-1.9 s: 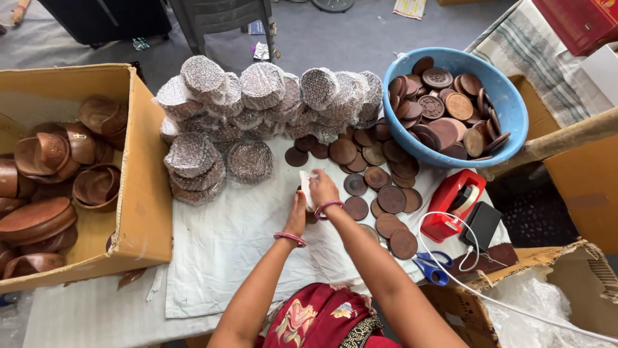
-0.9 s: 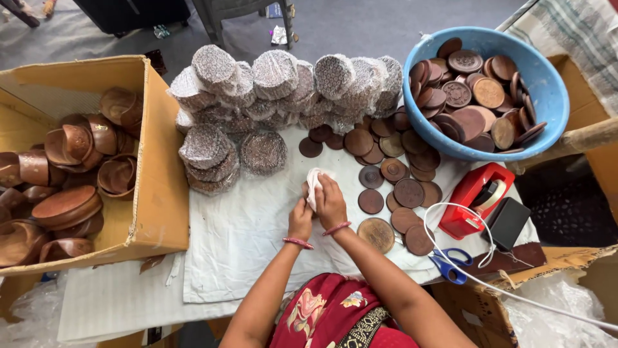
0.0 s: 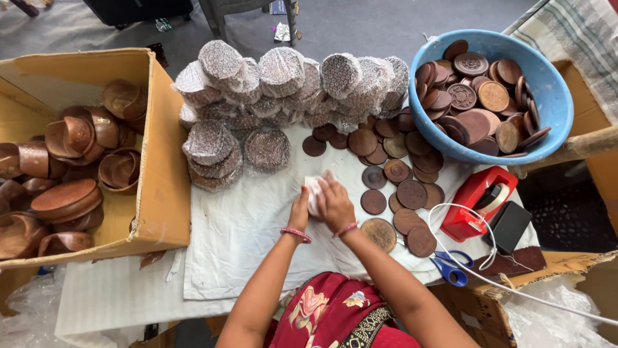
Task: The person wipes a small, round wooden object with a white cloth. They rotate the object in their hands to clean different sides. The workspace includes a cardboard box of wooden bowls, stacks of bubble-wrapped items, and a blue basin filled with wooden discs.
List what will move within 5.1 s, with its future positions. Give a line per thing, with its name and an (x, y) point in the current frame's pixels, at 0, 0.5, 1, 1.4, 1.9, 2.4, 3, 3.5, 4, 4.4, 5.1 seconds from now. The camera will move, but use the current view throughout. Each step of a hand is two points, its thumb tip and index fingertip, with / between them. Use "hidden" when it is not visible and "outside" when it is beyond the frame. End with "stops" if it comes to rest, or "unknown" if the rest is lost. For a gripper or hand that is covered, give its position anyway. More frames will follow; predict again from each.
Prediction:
small round wooden bowl: (312, 205) (312, 196) (318, 201) (320, 201) (318, 202) (322, 196) (322, 200) (318, 205) (325, 212) (324, 211) (323, 192)
white cloth: (316, 191) (321, 175) (328, 173) (329, 176) (327, 182) (347, 188) (332, 186) (328, 189) (331, 188) (328, 178) (340, 205)
left hand: (307, 188)/(320, 195) (303, 182)/(315, 182) (314, 187)/(320, 187) (315, 188)/(318, 185) (313, 187)/(316, 184) (313, 190)/(315, 187) (331, 208)/(322, 200) (329, 229)/(324, 208) (334, 239)/(327, 221) (334, 234)/(330, 208) (337, 205)/(329, 185)
right hand: (319, 195)/(320, 180) (324, 199)/(320, 183) (320, 182)/(323, 172) (322, 190)/(320, 176) (318, 204)/(318, 187) (354, 169)/(351, 174) (339, 186)/(338, 184) (327, 199)/(324, 188) (337, 192)/(332, 185) (332, 187)/(324, 182) (342, 173)/(321, 178)

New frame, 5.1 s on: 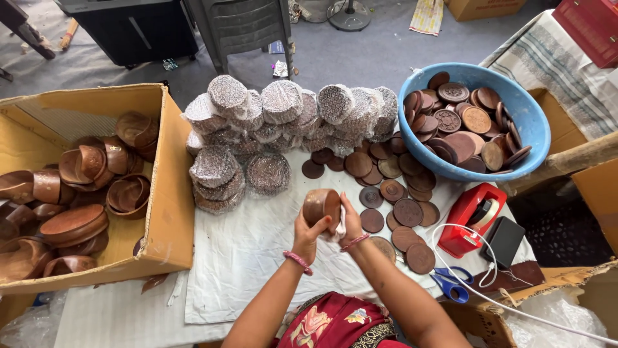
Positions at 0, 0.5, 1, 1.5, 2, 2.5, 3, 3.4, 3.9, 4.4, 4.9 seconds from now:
small round wooden bowl: (322, 210) (337, 218) (324, 205) (321, 210) (327, 211) (323, 205) (325, 198) (309, 216) (310, 226) (301, 213) (303, 222)
white cloth: (339, 224) (342, 190) (337, 176) (327, 174) (344, 192) (336, 227) (342, 202) (324, 210) (313, 215) (308, 197) (304, 207)
left hand: (335, 222)/(327, 204) (335, 219)/(335, 212) (325, 210)/(328, 202) (330, 214)/(329, 203) (334, 214)/(330, 206) (288, 203)/(305, 200) (328, 221)/(342, 213) (322, 213)/(292, 190) (294, 204)/(313, 195) (282, 199)/(292, 186) (283, 207)/(302, 195)
right hand: (339, 193)/(319, 198) (368, 184)/(343, 182) (337, 190)/(348, 177) (328, 184)/(325, 177) (359, 191)/(349, 182) (352, 188)/(339, 195) (339, 193)/(338, 195) (336, 195)/(333, 198) (301, 251)/(304, 228) (296, 231)/(302, 207) (306, 236)/(298, 226)

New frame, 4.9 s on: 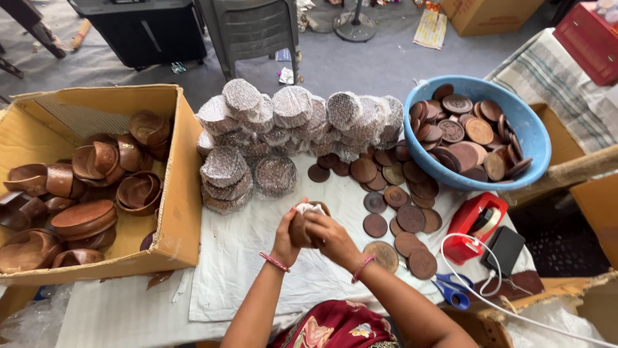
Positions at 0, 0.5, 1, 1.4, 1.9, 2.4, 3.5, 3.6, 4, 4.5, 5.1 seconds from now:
small round wooden bowl: (308, 224) (324, 225) (345, 232) (348, 236) (347, 222) (337, 213) (320, 219) (317, 222) (321, 225) (311, 217) (314, 217)
white cloth: (310, 209) (325, 213) (343, 219) (358, 225) (352, 202) (344, 201) (328, 199) (321, 205) (322, 194) (317, 208) (321, 249)
left hand: (290, 209)/(308, 198) (318, 218)/(317, 194) (345, 223)/(340, 200) (335, 217)/(346, 205) (342, 205)/(340, 193) (325, 195)/(337, 186) (310, 205)/(317, 196) (306, 206)/(310, 194) (317, 209)/(319, 200) (297, 205)/(306, 194) (308, 205)/(306, 189)
right hand: (312, 238)/(304, 228) (325, 224)/(324, 217) (341, 226)/(339, 225) (356, 249)/(356, 248) (348, 224)/(345, 215) (342, 221)/(341, 214) (326, 224)/(322, 214) (324, 227)/(322, 217) (329, 212)/(326, 193) (320, 218)/(314, 212) (318, 229)/(311, 224)

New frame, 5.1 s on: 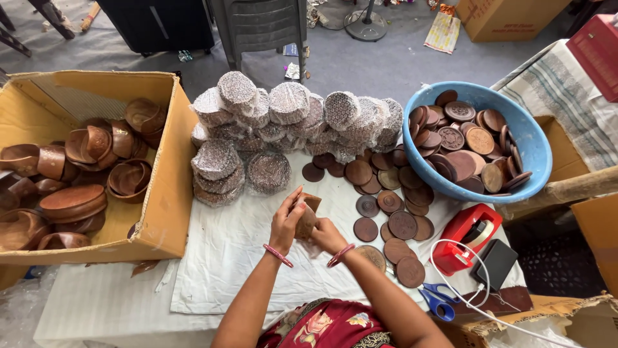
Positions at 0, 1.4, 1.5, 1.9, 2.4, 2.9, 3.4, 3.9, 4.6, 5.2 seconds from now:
white cloth: (313, 247) (319, 221) (319, 213) (319, 213) (324, 211) (314, 226) (320, 233) (329, 201) (323, 199) (310, 221)
left hand: (301, 203)/(300, 186) (289, 193)/(300, 185) (293, 195)/(304, 189) (311, 205)/(305, 186) (316, 209)/(310, 185) (302, 201)/(316, 197) (310, 211)/(308, 192) (299, 207)/(298, 198) (296, 207)/(297, 189) (289, 205)/(299, 186)
right hand: (312, 227)/(305, 222) (319, 239)/(323, 229) (326, 222)/(327, 211) (316, 225)/(310, 207) (319, 215)/(314, 205) (321, 243)/(312, 232) (319, 223)/(316, 223) (334, 209)/(332, 199) (322, 215)/(323, 207) (314, 233)/(312, 230)

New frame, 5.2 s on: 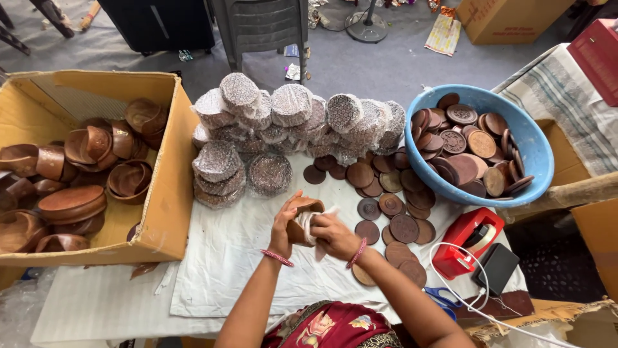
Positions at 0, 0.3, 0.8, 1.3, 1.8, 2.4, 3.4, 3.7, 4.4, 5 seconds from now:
small round wooden bowl: (303, 221) (308, 223) (313, 221) (313, 212) (309, 215) (315, 224) (314, 211) (314, 207) (327, 230) (319, 213)
white cloth: (312, 225) (318, 213) (312, 222) (319, 247) (329, 215) (325, 220) (319, 204) (321, 207) (346, 227) (319, 226)
left hand: (291, 209)/(302, 189) (302, 209)/(310, 192) (304, 210)/(312, 190) (298, 206)/(294, 188) (303, 202)/(306, 207) (311, 209)/(319, 204) (297, 207)/(318, 204) (316, 219)/(322, 212) (343, 233)/(337, 223) (277, 206)/(316, 198)
right hand: (317, 237)/(314, 234) (315, 234)/(310, 221) (323, 233)/(315, 228) (321, 217)/(318, 210) (356, 202)/(336, 202) (339, 206)/(341, 187) (313, 221)/(311, 207) (325, 193)/(332, 189) (335, 203)/(328, 202) (320, 237)/(318, 227)

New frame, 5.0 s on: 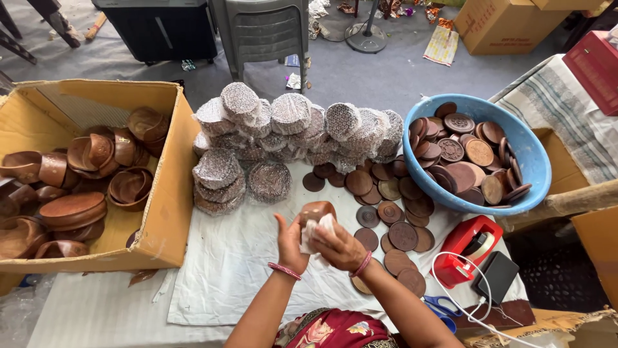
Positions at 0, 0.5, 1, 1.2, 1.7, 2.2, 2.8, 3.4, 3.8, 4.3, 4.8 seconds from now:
small round wooden bowl: (317, 220) (319, 225) (320, 221) (317, 217) (311, 199) (316, 234) (313, 219) (311, 204) (326, 224) (317, 221) (302, 228)
white cloth: (317, 234) (333, 242) (335, 240) (327, 223) (314, 203) (327, 220) (316, 210) (346, 203) (347, 200) (346, 203) (302, 249)
left hand: (275, 213)/(314, 205) (330, 227)/(333, 230) (293, 215)/(313, 208) (301, 216)/(312, 207) (279, 198)/(309, 190) (301, 207)/(315, 205) (304, 206)/(314, 208) (328, 220)/(325, 209) (305, 213)/(315, 213) (302, 215)/(301, 210) (291, 208)/(304, 203)
right hand: (318, 245)/(316, 234) (331, 208)/(327, 196) (349, 207)/(340, 194) (336, 221)/(336, 199) (308, 229)/(308, 213) (318, 193)/(306, 201) (317, 224)/(314, 212) (343, 198)/(328, 199) (343, 195)/(332, 196) (346, 199)/(344, 195) (308, 237)/(302, 231)

